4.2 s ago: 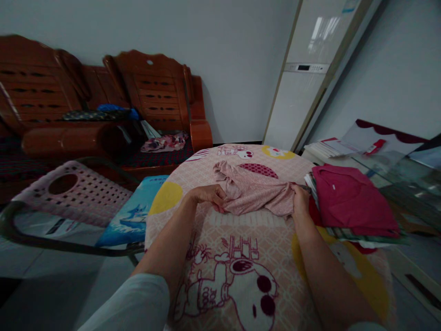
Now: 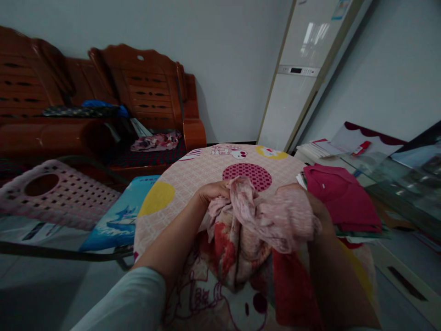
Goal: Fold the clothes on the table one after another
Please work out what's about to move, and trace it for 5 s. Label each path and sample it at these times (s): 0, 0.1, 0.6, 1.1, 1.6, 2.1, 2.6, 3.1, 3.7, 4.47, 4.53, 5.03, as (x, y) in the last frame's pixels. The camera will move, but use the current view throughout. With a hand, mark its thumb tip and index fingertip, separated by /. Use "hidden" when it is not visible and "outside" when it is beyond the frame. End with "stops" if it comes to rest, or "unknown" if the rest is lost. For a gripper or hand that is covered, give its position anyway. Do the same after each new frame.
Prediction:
pink and red floral top: (254, 230) (248, 231) (239, 216) (237, 217) (240, 209) (242, 195) (240, 200) (242, 195) (241, 194) (247, 188) stops
left hand: (234, 206)/(241, 201) (232, 209)/(240, 205) (216, 186)/(214, 186) (209, 189)/(203, 193) (206, 170)/(205, 172) (210, 145)/(210, 141) (215, 180)/(216, 171) (205, 180)/(205, 177) (205, 183)/(202, 183) (215, 180)/(215, 178) (216, 181)/(215, 177) (215, 174)/(218, 170)
right hand: (280, 202)/(278, 202) (277, 208)/(274, 205) (274, 193)/(276, 198) (266, 196)/(263, 190) (285, 177)/(286, 177) (280, 149)/(278, 147) (267, 186)/(266, 187) (300, 186)/(299, 187) (239, 239)/(237, 227) (235, 213)/(230, 207) (237, 210)/(233, 205) (230, 209)/(227, 212)

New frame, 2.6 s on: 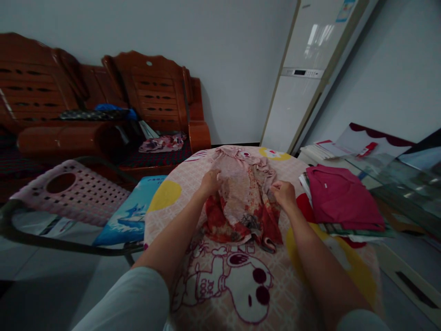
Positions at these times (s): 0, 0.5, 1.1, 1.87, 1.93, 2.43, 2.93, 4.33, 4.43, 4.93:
pink and red floral top: (243, 200) (246, 195) (245, 194) (250, 188) (250, 188) (250, 187) (250, 185) (236, 199) (236, 198) (236, 194)
left hand: (219, 180)/(220, 172) (209, 180)/(209, 177) (209, 182)/(207, 183) (219, 180)/(219, 178) (220, 181)/(219, 177) (220, 175)/(222, 170) (209, 171)/(208, 165) (197, 173)/(201, 168) (208, 172)/(212, 166) (260, 239)/(262, 224)
right hand: (270, 186)/(269, 187) (303, 187)/(302, 188) (243, 237)/(241, 225) (239, 212)/(234, 206) (240, 209)/(237, 205) (235, 207)/(232, 211) (245, 205)/(241, 210) (190, 262)/(188, 263) (213, 233)/(208, 238) (290, 216)/(286, 212)

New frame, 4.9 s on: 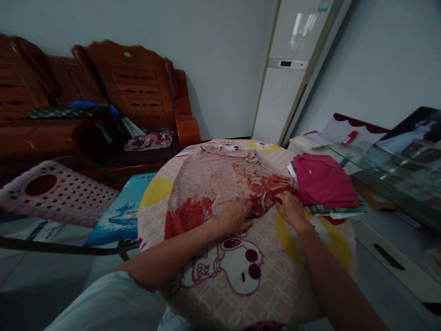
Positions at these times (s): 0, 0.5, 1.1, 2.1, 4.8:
pink and red floral top: (227, 186) (228, 184) (232, 193) (230, 195) (252, 192)
left hand: (251, 224)/(253, 211) (258, 216)/(257, 217) (270, 247)/(280, 243) (177, 189)/(171, 190) (226, 160)/(227, 162)
right hand: (278, 202)/(275, 199) (297, 190)/(293, 188) (310, 206)/(309, 208) (224, 239)/(226, 240) (243, 234)/(253, 236)

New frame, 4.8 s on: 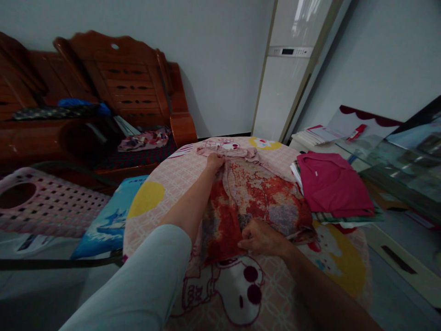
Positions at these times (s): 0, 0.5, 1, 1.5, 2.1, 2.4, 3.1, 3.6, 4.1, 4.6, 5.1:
left hand: (224, 161)/(225, 162) (225, 161)/(228, 160) (221, 177)/(223, 172) (221, 175)/(220, 168) (219, 173)/(219, 167) (215, 171)/(212, 166) (209, 170)/(206, 171) stops
right hand: (242, 246)/(253, 249) (247, 248)/(255, 253) (244, 233)/(254, 238) (248, 226)/(250, 228) (237, 226)/(232, 213) (235, 228)/(231, 209) (240, 221)/(235, 219) (240, 221)/(235, 219) (207, 267)/(217, 256) (212, 265)/(215, 266) (214, 257)/(216, 263)

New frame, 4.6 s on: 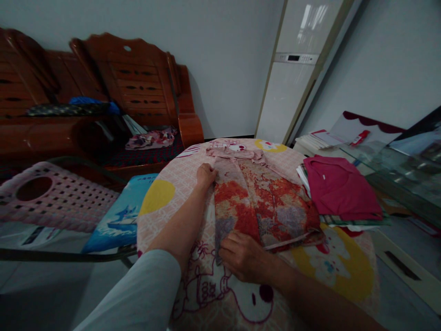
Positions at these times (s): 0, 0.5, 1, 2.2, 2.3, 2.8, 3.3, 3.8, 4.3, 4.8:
left hand: (215, 171)/(213, 172) (215, 171)/(213, 172) (215, 170)/(212, 172) (222, 170)/(227, 164) (228, 175)/(232, 171) (224, 172)/(222, 167) (212, 169)/(212, 166) (219, 184)/(212, 195) (224, 199)/(212, 203) (220, 188)/(212, 198)
right hand: (223, 262)/(226, 263) (225, 255)/(226, 260) (222, 253)/(223, 257) (213, 279)/(218, 267) (212, 279)/(218, 266) (230, 246)/(225, 226) (228, 254)/(222, 228) (237, 232)/(230, 223) (242, 225)/(236, 223) (229, 242)/(229, 240)

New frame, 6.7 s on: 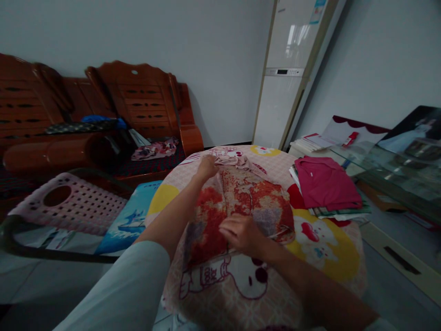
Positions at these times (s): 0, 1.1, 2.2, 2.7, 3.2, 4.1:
left hand: (217, 168)/(217, 161) (260, 199)/(263, 192) (260, 199)/(263, 191) (278, 224)/(285, 212) (280, 227)/(286, 215) (282, 228)/(289, 217)
right hand: (220, 232)/(220, 236) (287, 207)/(286, 217) (278, 245)/(278, 247) (276, 231)/(279, 237) (249, 191)/(244, 183) (248, 170)/(247, 169)

